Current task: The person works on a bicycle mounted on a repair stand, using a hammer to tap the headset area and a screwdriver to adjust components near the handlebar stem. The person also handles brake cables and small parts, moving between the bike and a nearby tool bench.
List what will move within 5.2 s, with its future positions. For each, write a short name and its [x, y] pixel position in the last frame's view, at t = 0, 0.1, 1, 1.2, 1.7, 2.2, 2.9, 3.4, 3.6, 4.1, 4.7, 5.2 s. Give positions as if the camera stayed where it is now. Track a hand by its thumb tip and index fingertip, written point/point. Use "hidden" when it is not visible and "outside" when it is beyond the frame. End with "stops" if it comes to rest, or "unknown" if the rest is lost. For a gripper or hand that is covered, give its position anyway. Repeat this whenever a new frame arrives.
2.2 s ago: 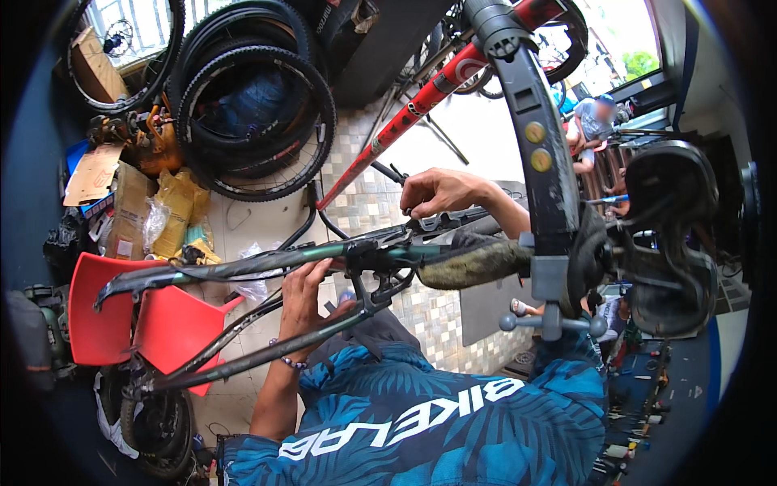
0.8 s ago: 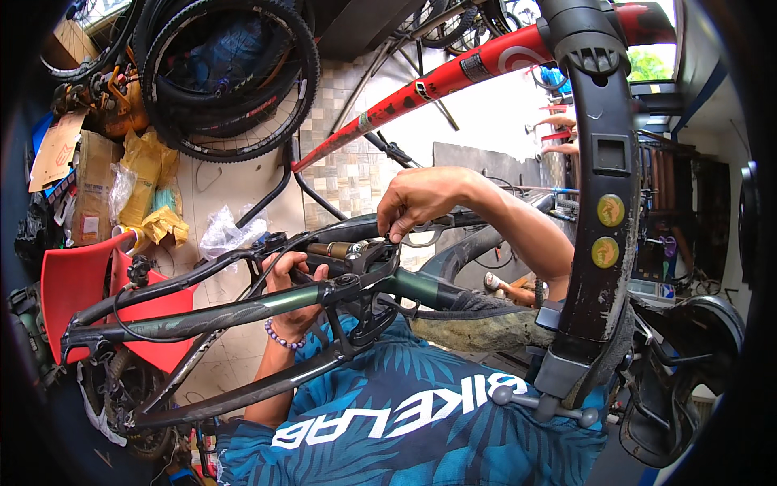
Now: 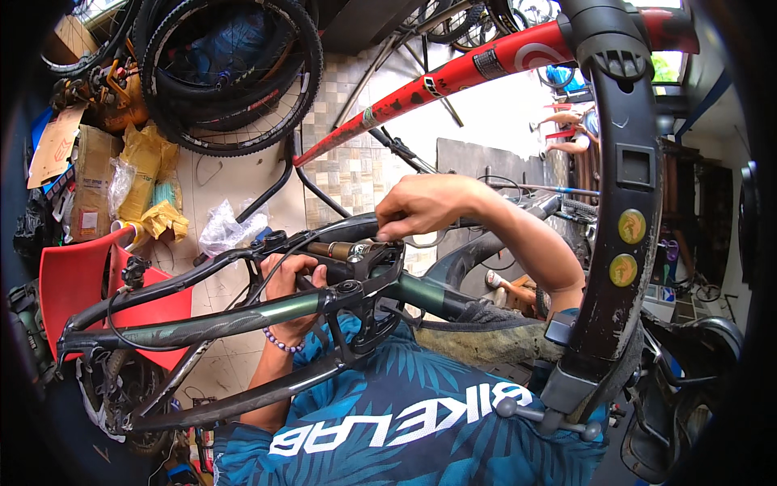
right hand: [381, 244]/[395, 233] [388, 243]/[397, 235] [391, 241]/[384, 229] [400, 248]/[390, 240] [401, 238]/[386, 233] [392, 245]/[402, 232] [396, 241]/[385, 233] [397, 242]/[391, 235] [392, 242]/[396, 235] [402, 240]/[390, 233] [391, 246]/[406, 234] [398, 242]/[388, 240]

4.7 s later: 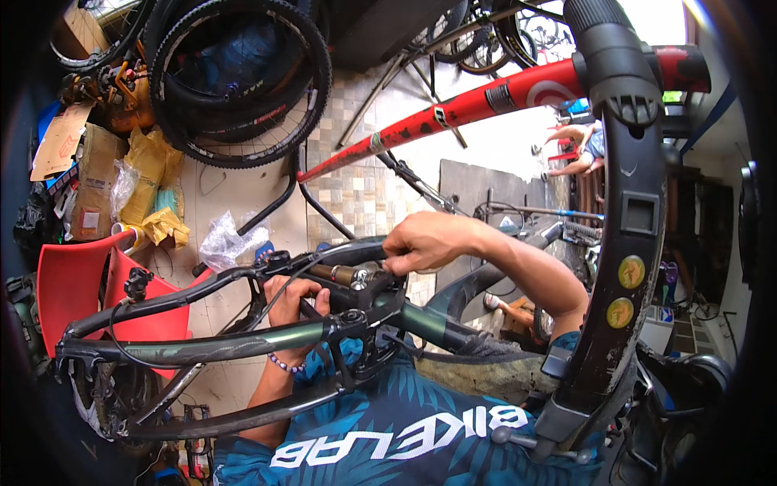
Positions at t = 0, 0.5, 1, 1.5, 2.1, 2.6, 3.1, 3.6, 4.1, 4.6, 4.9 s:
right hand: [394, 271]/[409, 260] [401, 268]/[391, 266] [380, 267]/[395, 253] [397, 271]/[390, 263] [389, 256]/[400, 251] [402, 273]/[389, 270] [393, 272]/[398, 262] [394, 267]/[392, 265] [400, 274]/[388, 269] [395, 274]/[393, 265] [383, 270]/[406, 259]

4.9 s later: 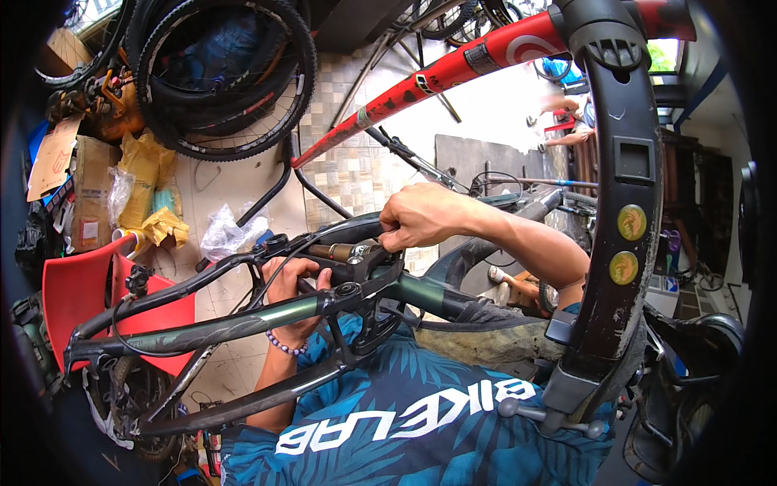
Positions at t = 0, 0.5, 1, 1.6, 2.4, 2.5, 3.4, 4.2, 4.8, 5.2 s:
dark cloth rag: hidden hidden hidden hidden hidden hidden hidden outside [469, 475] outside
left hand: [326, 273]/[314, 267] [327, 276]/[313, 268] [327, 278]/[313, 269] [320, 282]/[311, 269] [308, 251]/[296, 230] [309, 254]/[288, 222] [394, 405]/[366, 397] outside/[403, 481] [466, 469]/[473, 460] outside
right hand: [383, 243]/[406, 232] [402, 243]/[387, 243] [384, 238]/[410, 229] [392, 234]/[383, 226] [532, 220]/[536, 207] [547, 279]/[550, 268] [411, 423]/[418, 416] [336, 479]/[343, 484] outside outside

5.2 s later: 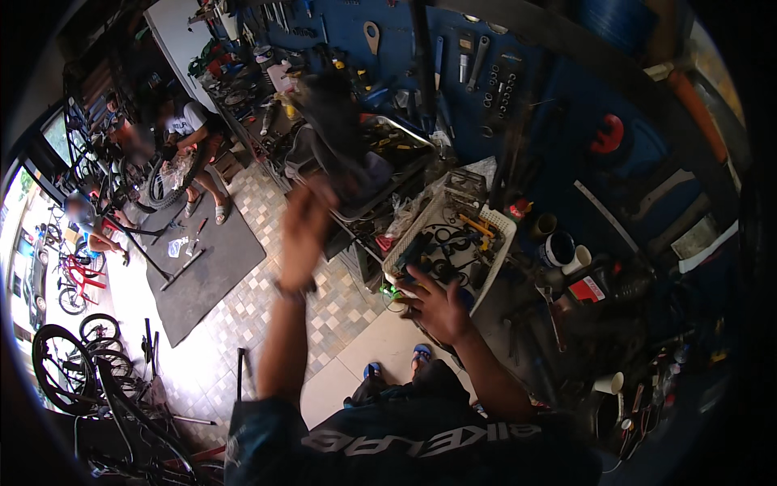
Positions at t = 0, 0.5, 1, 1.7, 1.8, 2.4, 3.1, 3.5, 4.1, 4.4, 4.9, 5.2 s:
adjustable wrench: [552, 316] [552, 316] [552, 316] [552, 316] [552, 316] [552, 316] [547, 304] [541, 308] [469, 350] [435, 365] [396, 371] [398, 409]
yellow folding hex key set: [477, 226] [477, 226] [477, 226] [477, 226] [477, 226] [477, 226] [477, 226] [477, 226] [477, 226] [472, 222] [469, 220] [476, 209]
dark cloth rag: [330, 124] [323, 357] [314, 307] [430, 318] [397, 311] [289, 129] [306, 143] stops
left hand: [326, 199]/[329, 189] [298, 382]/[324, 359] [310, 296]/[320, 297] [419, 322]/[417, 309] [391, 306]/[408, 301] [324, 158]/[318, 147] [503, 391]/[505, 376] [530, 350]/[525, 342] [479, 337]/[477, 344] [447, 363]/[438, 346] [392, 375]/[372, 361] [409, 396]/[388, 390]
right hand: [456, 279]/[410, 268] [309, 336]/[313, 337] [312, 373]/[316, 315] [460, 332]/[428, 324] [437, 331]/[431, 306] [487, 328]/[498, 311] [549, 331]/[560, 314] [538, 334]/[548, 320] [518, 312]/[522, 296] [484, 238]/[482, 232] [469, 234]/[481, 214] [477, 215]/[488, 211]

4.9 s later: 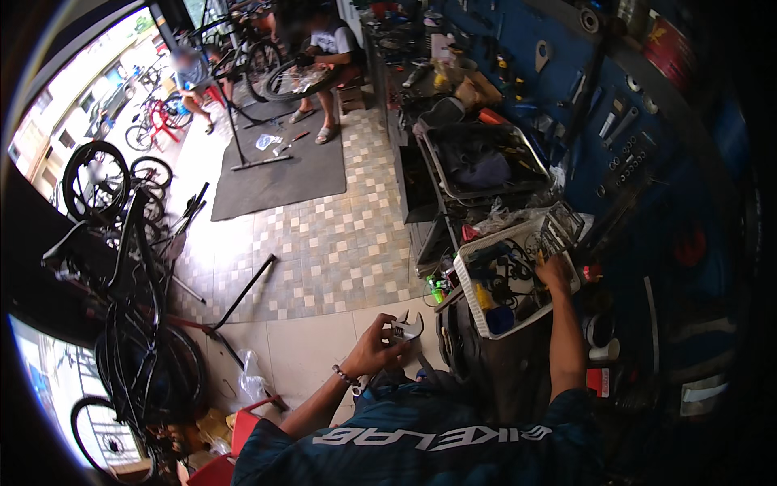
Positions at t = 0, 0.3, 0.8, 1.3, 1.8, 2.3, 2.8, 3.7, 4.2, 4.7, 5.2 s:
adjustable wrench: [413, 344] [390, 378] [330, 410] [198, 408] [166, 373] [158, 338] [140, 329] [110, 332] [126, 329] [136, 320] [137, 316]
yellow folding hex key set: [543, 259] [554, 253] [511, 346] [220, 405] [172, 368] [157, 326] [156, 320] [156, 300] [157, 297] [167, 296] [165, 300]
left hand: [407, 345]/[397, 324] [407, 373]/[392, 357] [342, 392]/[339, 390] [188, 392]/[186, 378] [168, 368]/[163, 361] [167, 331]/[160, 336] [144, 323]/[141, 325] [115, 322]/[118, 325] [128, 315]/[131, 320] [134, 312]/[136, 306] [134, 313]/[137, 305]
right hand: [536, 270]/[555, 260] [552, 258]/[561, 261] [512, 341]/[509, 331] [208, 388]/[211, 396] [164, 350]/[171, 364] [152, 316]/[157, 324] [152, 320]/[156, 323] [157, 306]/[153, 296] [162, 303]/[153, 292] [168, 302]/[164, 293] [162, 301]/[166, 301]

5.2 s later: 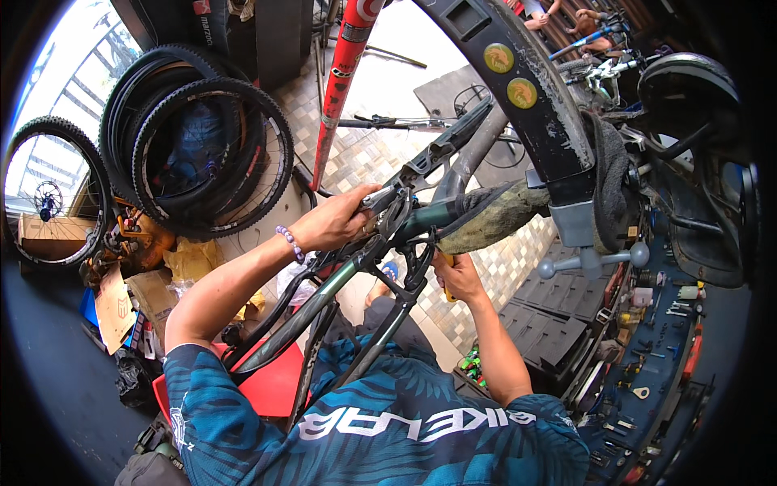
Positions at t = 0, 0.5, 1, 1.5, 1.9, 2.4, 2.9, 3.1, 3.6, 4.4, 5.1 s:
adjustable wrench: [362, 207] [336, 209] [377, 202] [379, 203] [384, 199] [383, 199] [381, 195] [380, 195] [379, 198] [370, 188] [369, 189]
yellow folding hex key set: [448, 272] [448, 271] [447, 272] [446, 270] [445, 267] [445, 265] [444, 264] [443, 263] [449, 269] [435, 236] [433, 248]
left hand: [374, 213]/[378, 188] [365, 203]/[350, 201] [377, 214]/[385, 190] [375, 214]/[388, 184] [378, 212]/[393, 180] [375, 212]/[392, 180] [374, 211]/[391, 177] [373, 216]/[386, 179] [378, 211]/[393, 179] [371, 216]/[378, 175] [367, 214]/[376, 175]
right hand: [433, 254]/[430, 252] [429, 254]/[426, 249] [429, 252]/[428, 246] [428, 251]/[430, 243] [427, 252]/[431, 242] [426, 252]/[430, 237] [425, 250]/[432, 231] [425, 250]/[432, 231] [431, 257]/[441, 233] [421, 235]/[430, 226] [414, 235]/[428, 245]

